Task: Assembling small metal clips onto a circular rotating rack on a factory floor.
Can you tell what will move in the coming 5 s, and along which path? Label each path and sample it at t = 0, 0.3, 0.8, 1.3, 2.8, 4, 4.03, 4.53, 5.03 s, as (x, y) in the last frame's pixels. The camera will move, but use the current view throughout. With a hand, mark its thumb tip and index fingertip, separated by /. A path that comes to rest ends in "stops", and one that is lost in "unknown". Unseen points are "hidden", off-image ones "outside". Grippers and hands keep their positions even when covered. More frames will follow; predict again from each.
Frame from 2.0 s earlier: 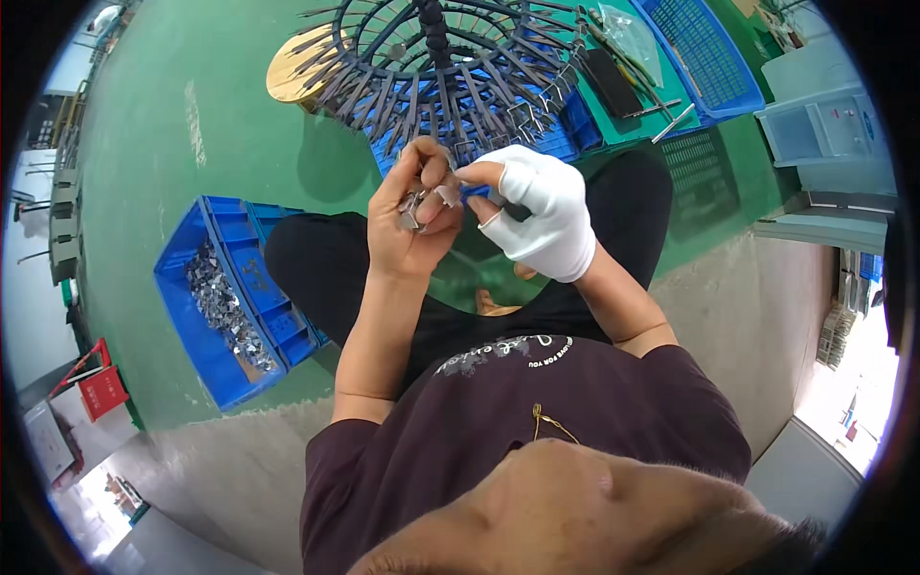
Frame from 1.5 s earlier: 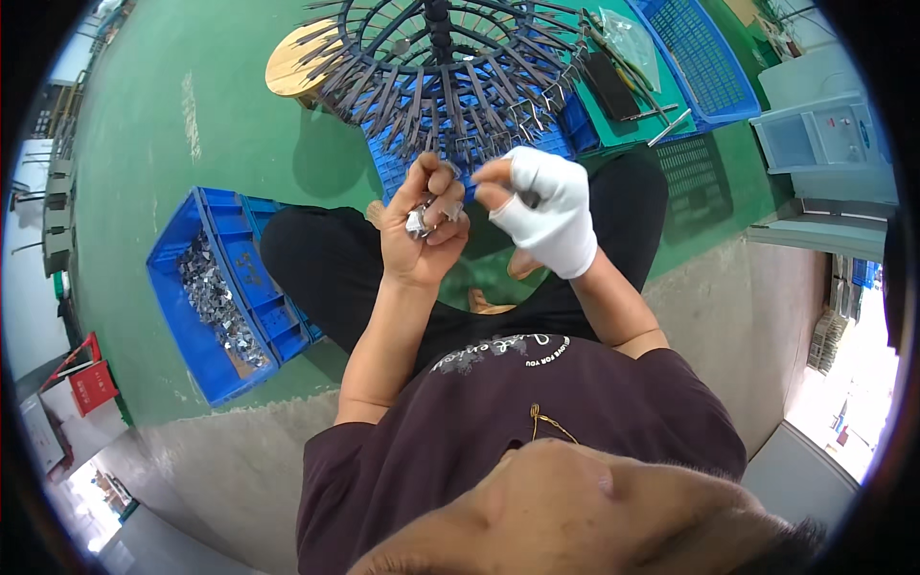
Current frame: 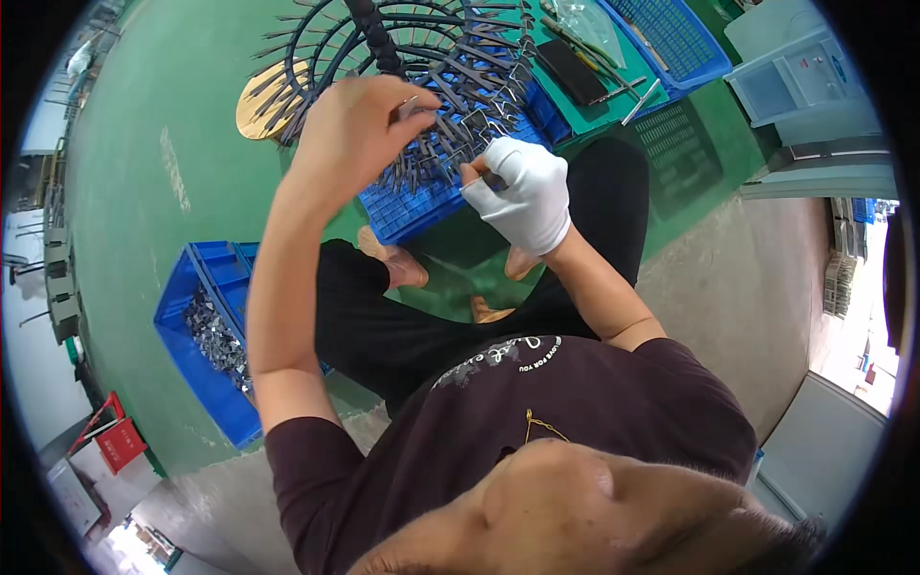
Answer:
handful of metal clips: (408, 108) (434, 93) (437, 90) (438, 88) (375, 217) hidden hidden hidden (290, 131)
small metal clip: (473, 167) (465, 150) (462, 142) (459, 137) (446, 140) hidden hidden hidden hidden
small metal clip: hidden hidden hidden hidden (419, 194) (410, 154) stops
left hand: (420, 124)/(419, 109) (430, 117)/(426, 108) (430, 121)/(429, 116) (430, 121)/(428, 116) (413, 225)/(416, 200) (407, 129)/(412, 127) (408, 128)/(412, 127) (408, 122)/(411, 118) (290, 86)/(306, 74)
right hand: (478, 170)/(484, 172) (477, 160)/(483, 165) (469, 156)/(478, 159) (466, 152)/(478, 158) (447, 200)/(448, 192) (436, 160)/(448, 163) (436, 159)/(448, 162) (441, 160)/(453, 158) outside

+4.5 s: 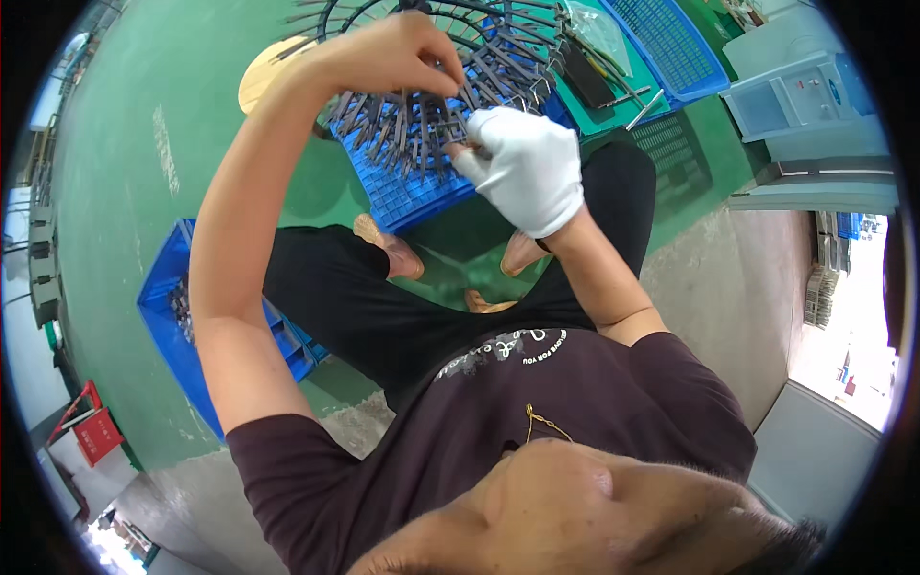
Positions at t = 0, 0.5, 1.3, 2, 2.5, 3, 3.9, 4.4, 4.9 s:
circular pronged rack: (420, 66) (424, 71) (404, 99) stops
handful of metal clips: hidden (324, 94) (452, 227) (455, 234) (468, 223) (475, 180) (472, 174) (469, 175) (474, 202)
small metal clip: hidden hidden hidden hidden (492, 188) (498, 154) (489, 148) (481, 142) hidden
left hand: (442, 102)/(444, 99) (333, 46)/(348, 38) (436, 199)/(441, 190) (450, 200)/(458, 195) (481, 190)/(479, 190) (464, 149)/(468, 154) (461, 150)/(463, 153) (456, 149)/(460, 152) (461, 169)/(477, 177)
right hand: (474, 142)/(487, 141) outside outside (497, 207)/(495, 203) (503, 190)/(505, 189) (498, 156)/(500, 153) (494, 150)/(496, 150) (489, 150)/(491, 148) (491, 187)/(488, 181)

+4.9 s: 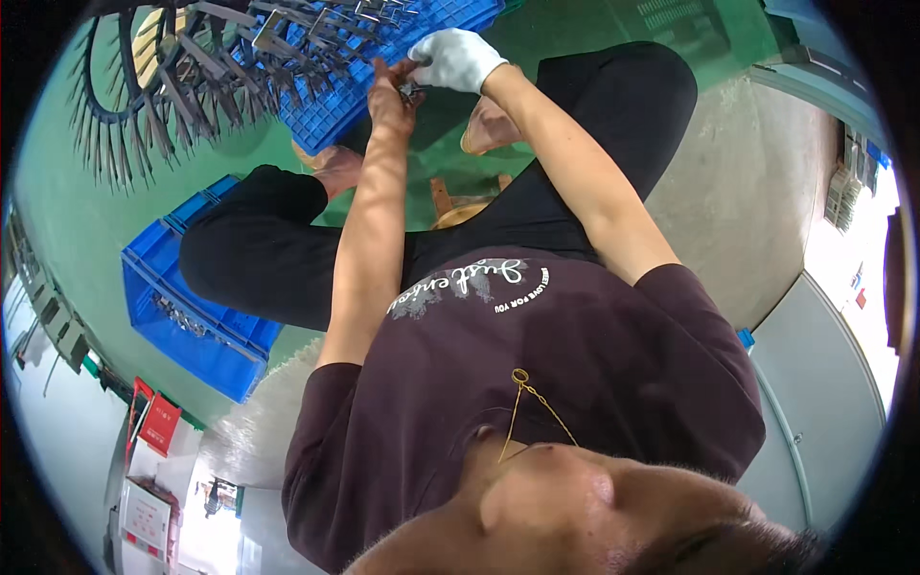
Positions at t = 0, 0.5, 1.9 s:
handful of metal clips: (407, 91) (396, 90) (392, 73)
small metal clip: hidden (404, 65) (397, 46)
left hand: (380, 58)/(405, 60) (375, 64)/(397, 64) (375, 47)/(374, 54)
right hand: (418, 72)/(415, 65) (411, 71)/(413, 64) (405, 47)/(408, 44)

